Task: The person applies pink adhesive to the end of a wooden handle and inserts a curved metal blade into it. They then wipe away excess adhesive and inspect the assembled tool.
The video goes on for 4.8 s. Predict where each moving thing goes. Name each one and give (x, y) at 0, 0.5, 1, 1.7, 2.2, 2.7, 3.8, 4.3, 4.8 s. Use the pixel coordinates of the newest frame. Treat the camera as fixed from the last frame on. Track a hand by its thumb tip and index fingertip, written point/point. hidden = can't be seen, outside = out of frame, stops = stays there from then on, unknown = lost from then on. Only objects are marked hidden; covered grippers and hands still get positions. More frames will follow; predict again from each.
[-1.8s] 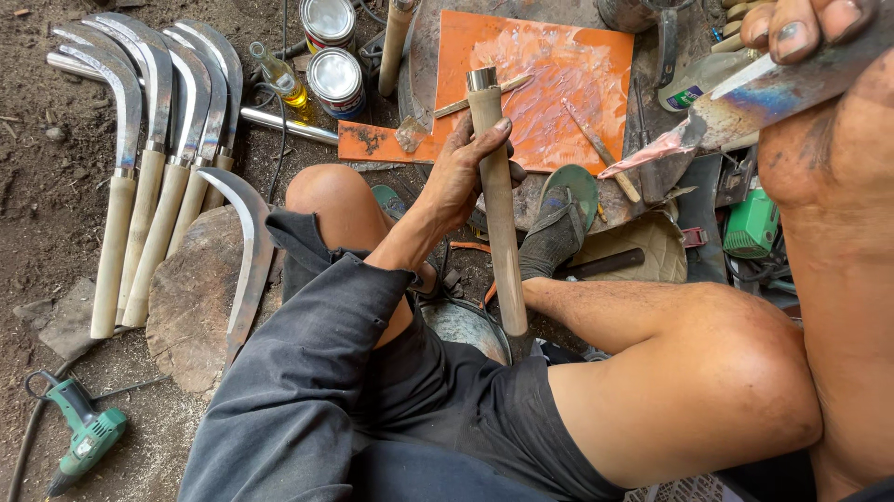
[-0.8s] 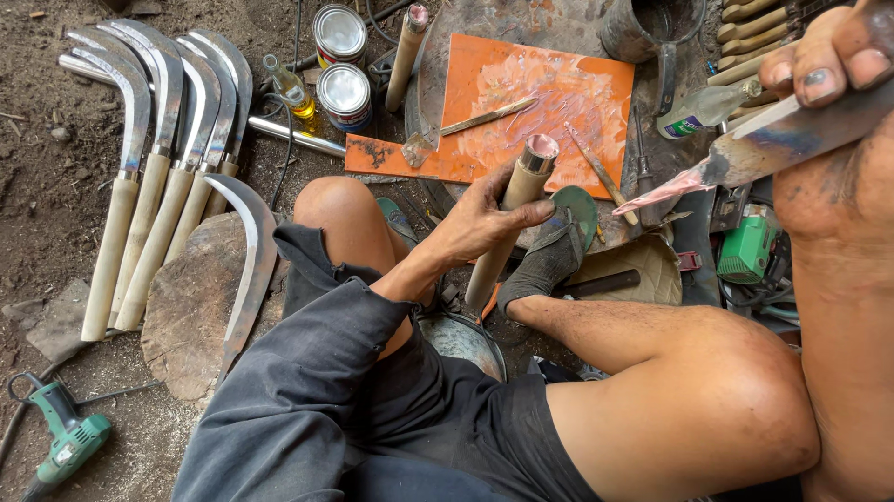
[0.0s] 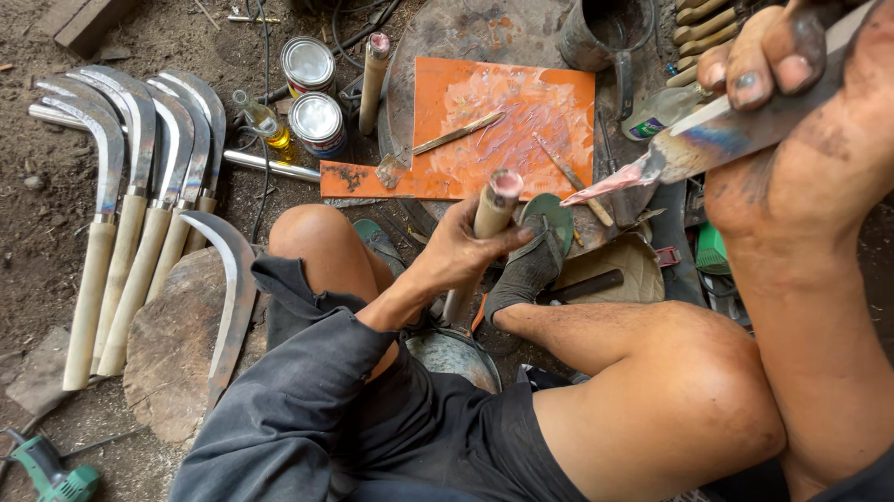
wooden handle with metal collar: (478, 251) (481, 251) (481, 248) (489, 250) (490, 248) (501, 265) (493, 283) (493, 270) (510, 292)
curved metal sickle blade: (789, 105) (813, 95) (829, 132) (781, 92) (768, 71) outside outside outside outside
left hand: (529, 236)/(517, 218) (538, 256)/(535, 223) (540, 265)/(530, 232) (545, 256)/(544, 224) (549, 256)/(545, 214) (563, 269)/(555, 238) (565, 269)/(555, 241) (561, 263)/(551, 243) (584, 262)/(563, 250)
right hand: (888, 18)/(808, 39) (842, 38)/(765, 63) (843, 104)/(754, 120) (712, 97)/(653, 138) (672, 106)/(621, 130) outside/(745, 44) outside/(740, 151) (844, 132)/(695, 184) outside

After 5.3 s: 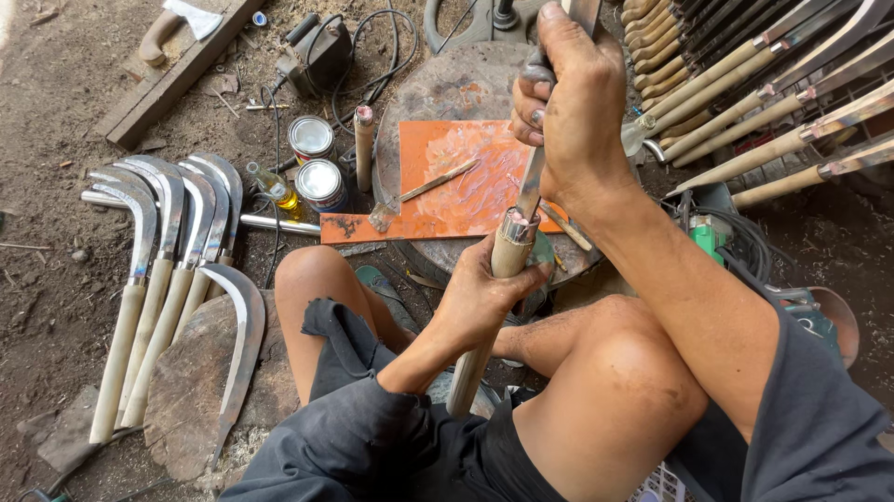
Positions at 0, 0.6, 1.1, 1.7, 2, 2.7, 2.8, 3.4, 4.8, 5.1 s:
wooden handle with metal collar: (490, 314) (495, 296) (496, 314) (501, 300) (490, 282) (216, 306) (232, 328) (230, 341) (231, 416) (220, 419)
curved metal sickle blade: (578, 21) (625, 14) (670, 27) (689, 40) (623, 30) (130, 229) (61, 223) (98, 132) (9, 171) outside
left hand: (545, 272)/(534, 259) (549, 274)/(543, 250) (551, 298)/(545, 283) (547, 291)/(544, 269) (538, 266)/(527, 253) (257, 283)/(218, 269) (267, 291)/(239, 293) (242, 285)/(213, 260) (9, 73)/(71, 83) (16, 71)/(75, 89)
right hand: (556, 9)/(557, 61) (581, 16)/(571, 83) (621, 29)/(600, 115) (628, 54)/(606, 140) (578, 34)/(566, 104) outside/(103, 239) outside/(92, 251) (234, 202)/(180, 153) (259, 426)/(200, 452) (272, 433)/(203, 469)

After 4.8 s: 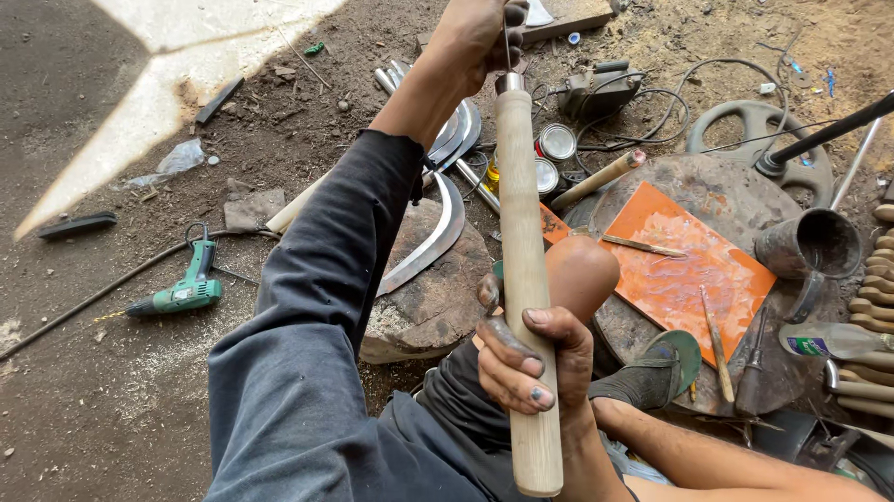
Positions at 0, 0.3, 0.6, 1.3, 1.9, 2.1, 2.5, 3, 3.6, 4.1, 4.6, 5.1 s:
wooden handle with metal collar: (527, 286) (526, 281) (518, 271) (534, 173) (501, 241) (505, 248) (498, 258) (501, 228) (498, 226) (538, 308) (555, 335) (555, 212)
curved metal sickle blade: (508, 35) (509, 28) (523, 27) (588, 49) (639, 67) (754, 76) (766, 64) (614, 78) (572, 13) outside (498, 67) outside
right hand: (536, 309)/(483, 291) (548, 321)/(487, 304) (530, 325)/(478, 304) (500, 164)/(522, 157) (486, 225)/(493, 220) (505, 226)/(505, 210) (511, 217)/(511, 200) (492, 211)/(504, 203) (464, 237)/(479, 229) (510, 278)/(501, 264) (521, 257)/(498, 254) (521, 239)/(556, 203)

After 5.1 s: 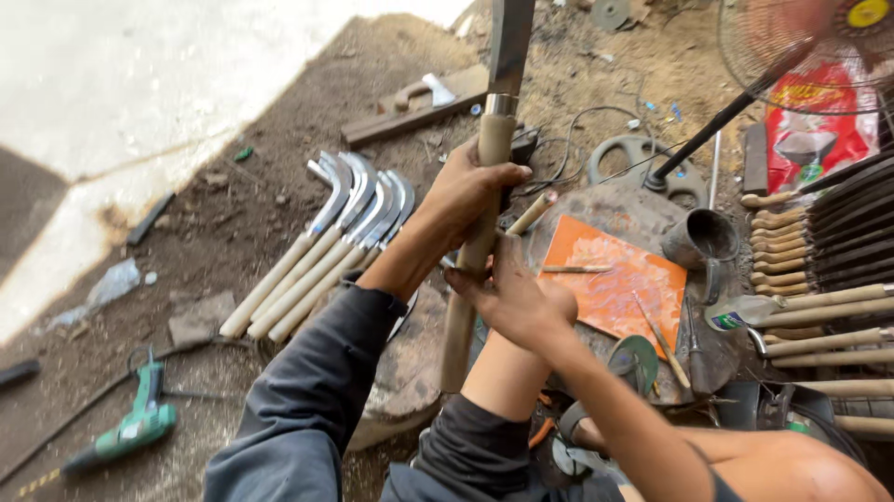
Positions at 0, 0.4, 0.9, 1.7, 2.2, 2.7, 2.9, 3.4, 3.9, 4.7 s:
wooden handle with metal collar: (476, 243) (521, 178) (639, 261) (622, 239) (612, 249) (608, 256) stops
curved metal sickle blade: (511, 35) (626, 1) (705, 143) (630, 155) (566, 143) (501, 176) (500, 178) (497, 199) (505, 183) (540, 152)
wooden mixing stick: (576, 269) (576, 269) (576, 269) (576, 269) (576, 269) (576, 269) (662, 219) (660, 231) (706, 241) (661, 253)
thin pointed wooden stick: (661, 340) (661, 340) (654, 336) (648, 333) (667, 301) (690, 309) (659, 355) stops
left hand: (531, 163)/(518, 145) (591, 149)/(571, 141) (669, 287)/(664, 272) (650, 256)/(641, 241) (642, 260)/(631, 249) (632, 268)/(621, 256) (636, 270)/(624, 257) (633, 274)/(623, 261) (630, 271)/(621, 258) (630, 270)/(621, 254)
right hand: (453, 272)/(477, 234) (689, 75)/(690, 50) (760, 237)/(777, 191) (665, 354)/(676, 343) (676, 319)/(681, 307) (649, 311)/(656, 297) (588, 279)/(589, 258) (592, 294)/(597, 283) (658, 320)/(661, 315) (627, 329)/(625, 317)

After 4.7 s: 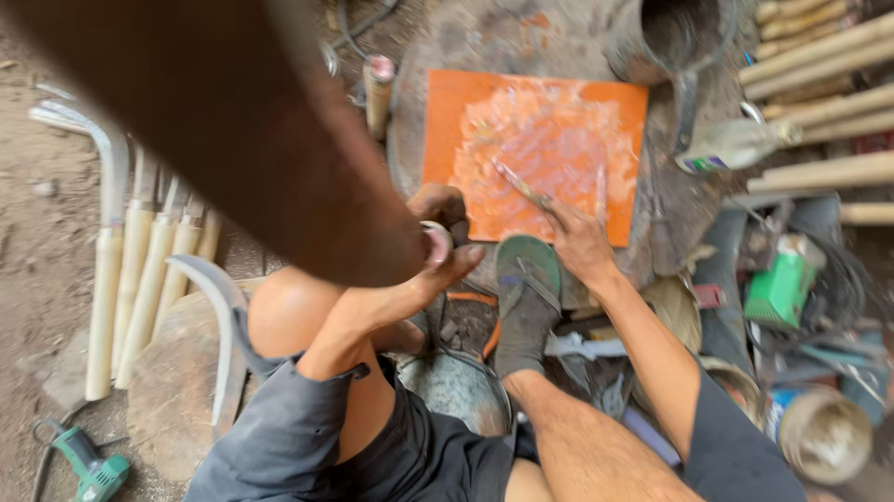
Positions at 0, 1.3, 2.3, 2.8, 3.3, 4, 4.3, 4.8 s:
wooden handle with metal collar: (439, 244) (452, 267) (449, 247) (453, 254) (453, 257) (443, 245) (451, 247) (452, 250)
curved metal sickle blade: (237, 119) (706, 173) outside (415, 70) (384, 89) (245, 101) (258, 93) (293, 211)
wooden mixing stick: (531, 195) (458, 304) (564, 228) (608, 208) (608, 216) (608, 228) (612, 230) (634, 218)
left hand: (484, 254)/(468, 221) (489, 295)/(494, 245) (493, 270)/(488, 220) (503, 267)/(483, 250) (500, 266)/(479, 251) (497, 264)/(470, 245) (500, 269)/(478, 246) (485, 265)/(473, 234)
right hand: (554, 218)/(549, 203) (592, 183)/(582, 189) (590, 233)/(594, 230) (619, 232)/(620, 209) (586, 252)/(579, 225) (607, 234)/(612, 218) (609, 250)/(631, 237) (604, 242)/(613, 231)

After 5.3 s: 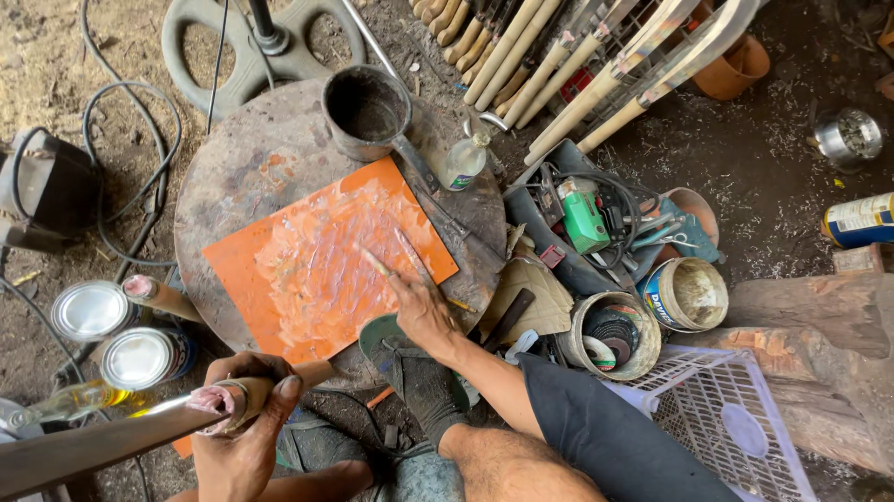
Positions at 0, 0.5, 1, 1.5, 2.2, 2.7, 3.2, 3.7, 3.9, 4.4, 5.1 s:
wooden handle with metal collar: (265, 390) (267, 388) (253, 367) (245, 368) (239, 391) (229, 396) (248, 392) (238, 375) (239, 365) (248, 388) (257, 384)
curved metal sickle blade: (70, 452) (56, 451) outside (98, 182) (132, 151) (94, 175) (27, 355) (6, 274) (30, 156) (35, 175) (139, 152)
wooden mixing stick: (390, 275) (338, 266) (338, 301) (330, 346) (237, 406) (344, 299) (350, 338) (350, 338) (350, 338) hidden hidden
left hand: (294, 381)/(273, 367) (298, 381)/(275, 366) (284, 371)/(268, 357) (272, 373)/(253, 338) (276, 380)/(237, 349) (267, 386)/(229, 353) (284, 374)/(251, 361) (277, 357)/(245, 336) (277, 345)/(234, 311) (289, 369)/(242, 335) (297, 370)/(253, 347)
right hand: (401, 290)/(389, 266) (364, 277)/(346, 259) (356, 305)/(341, 295) (390, 333)/(373, 311) (362, 337)/(334, 330) (400, 281)/(395, 272) (389, 152)/(381, 136) (344, 110)/(347, 95) (318, 246)/(294, 220) (283, 434)/(251, 349) (283, 435)/(256, 358)

